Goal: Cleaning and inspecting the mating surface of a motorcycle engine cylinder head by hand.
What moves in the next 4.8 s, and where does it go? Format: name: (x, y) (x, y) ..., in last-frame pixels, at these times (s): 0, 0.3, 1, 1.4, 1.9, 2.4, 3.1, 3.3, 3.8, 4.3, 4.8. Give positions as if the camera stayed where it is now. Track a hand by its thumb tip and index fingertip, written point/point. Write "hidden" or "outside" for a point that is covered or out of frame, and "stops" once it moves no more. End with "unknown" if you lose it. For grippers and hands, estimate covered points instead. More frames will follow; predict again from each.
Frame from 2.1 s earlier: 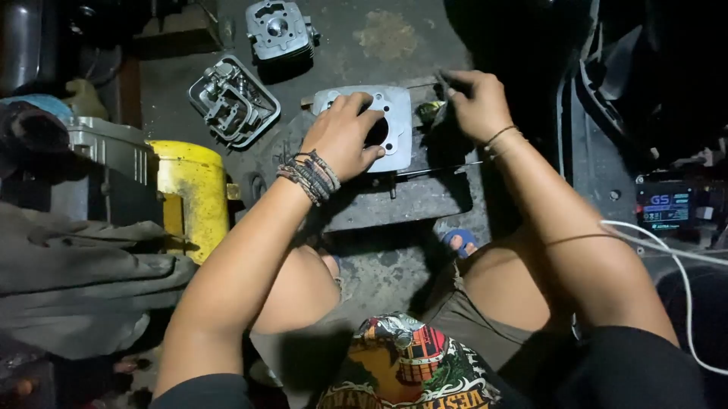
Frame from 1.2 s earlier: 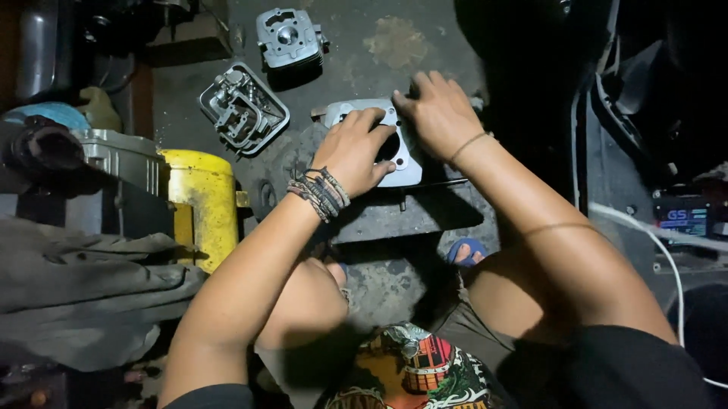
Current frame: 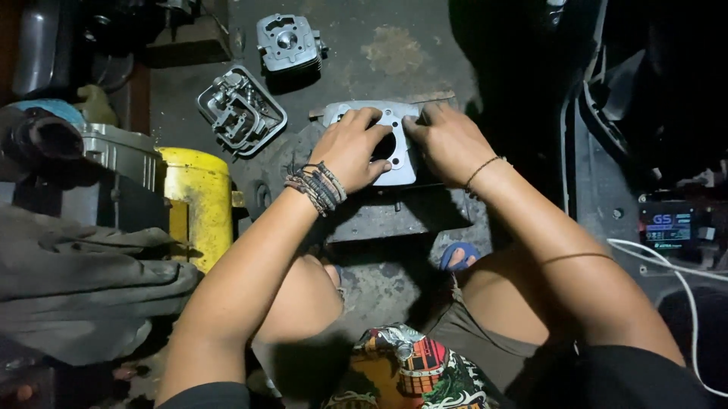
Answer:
small dark piece of sandpaper: (422, 118) (404, 91) (420, 114) (410, 102) (406, 99) (404, 92) (421, 114) (404, 99) (424, 113) (404, 109) (398, 100)
right hand: (421, 139)/(411, 132) (401, 109)/(398, 111) (417, 129)/(406, 124) (401, 115)/(406, 120) (405, 113)/(408, 117) (406, 116)/(395, 98) (423, 132)/(420, 131) (405, 113)/(404, 113) (440, 140)/(429, 108) (410, 119)/(406, 102) (402, 106)/(404, 98)

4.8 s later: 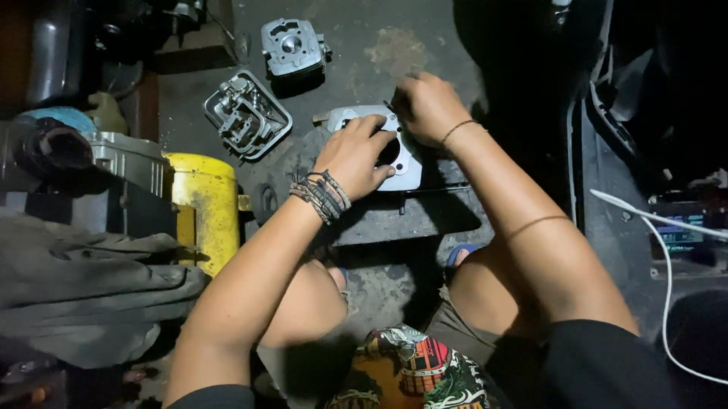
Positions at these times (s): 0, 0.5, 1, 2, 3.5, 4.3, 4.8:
small dark piece of sandpaper: (399, 101) (409, 107) (453, 115) (394, 95) (410, 113) (397, 100) (395, 94)
right hand: (404, 108)/(405, 100) (418, 113)/(412, 105) (460, 127)/(451, 106) (398, 103)/(397, 94) (416, 122)/(413, 107) (398, 103)/(401, 101) (402, 113)/(396, 84)

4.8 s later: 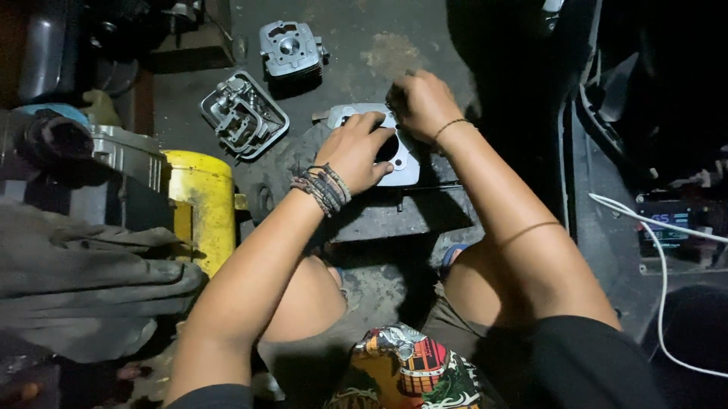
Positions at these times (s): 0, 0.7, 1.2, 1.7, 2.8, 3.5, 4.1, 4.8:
small dark piece of sandpaper: (395, 98) (410, 109) (411, 102) (415, 103) (420, 123) (420, 129) (423, 124) (421, 116)
left hand: (388, 167)/(391, 132) (390, 166)/(393, 131) (386, 164)/(391, 130) (390, 167)/(393, 132) (387, 164)/(384, 150) stops
right hand: (401, 117)/(395, 88) (414, 121)/(411, 103) (412, 109)/(415, 100) (416, 114)/(420, 102) (425, 129)/(427, 121) (422, 141)/(424, 128) (425, 136)/(428, 124) (422, 126)/(429, 112)

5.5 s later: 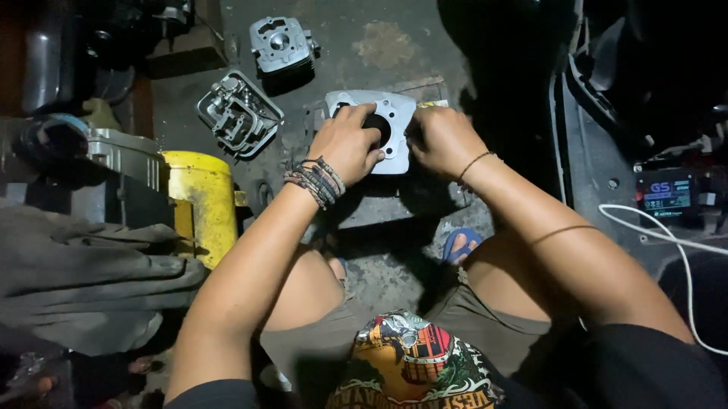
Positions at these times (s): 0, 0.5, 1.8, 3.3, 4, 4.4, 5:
small dark piece of sandpaper: (413, 131) (412, 129) (403, 82) (398, 96) (390, 91) (394, 97) (390, 89)
right hand: (418, 143)/(420, 134) (412, 142)/(418, 132) (409, 91)/(407, 86) (406, 101)/(405, 92) (397, 98)/(394, 88) (398, 113)/(399, 98) (393, 96)/(396, 88)

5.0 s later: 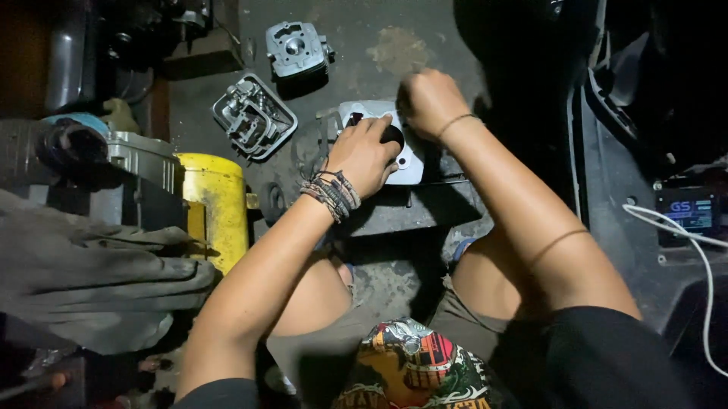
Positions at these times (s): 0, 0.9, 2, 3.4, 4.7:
small dark piece of sandpaper: (405, 97) (425, 134) (425, 123) (425, 119) (443, 117)
right hand: (408, 104)/(411, 96) (438, 147)/(429, 126) (427, 133)/(428, 121) (434, 133)/(428, 109) (437, 129)/(438, 121)

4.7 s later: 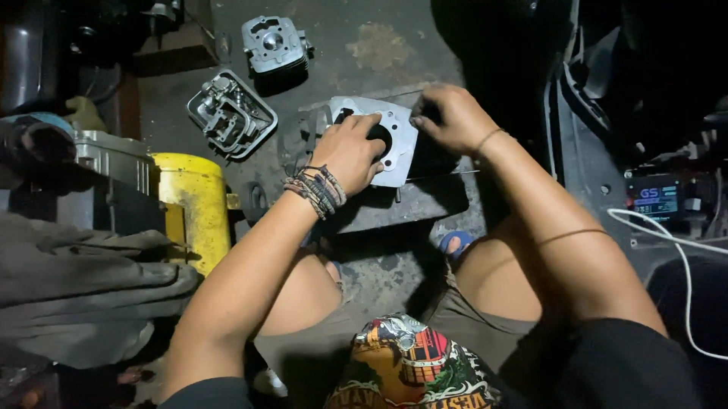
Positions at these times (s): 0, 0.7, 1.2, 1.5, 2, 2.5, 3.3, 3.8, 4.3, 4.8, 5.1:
small dark piece of sandpaper: (425, 111) (423, 99) (415, 130) (407, 122) (410, 130) (410, 119) (419, 104) (433, 112) (422, 129) (416, 137) (427, 93)
right hand: (421, 123)/(421, 115) (415, 112)/(416, 105) (413, 141)/(414, 128) (414, 137)/(412, 116) (419, 145)/(418, 122) (410, 119)/(412, 110) (415, 114)/(420, 103) (429, 123)/(436, 114) (421, 138)/(427, 128) (418, 148)/(424, 138) (427, 95)/(432, 89)

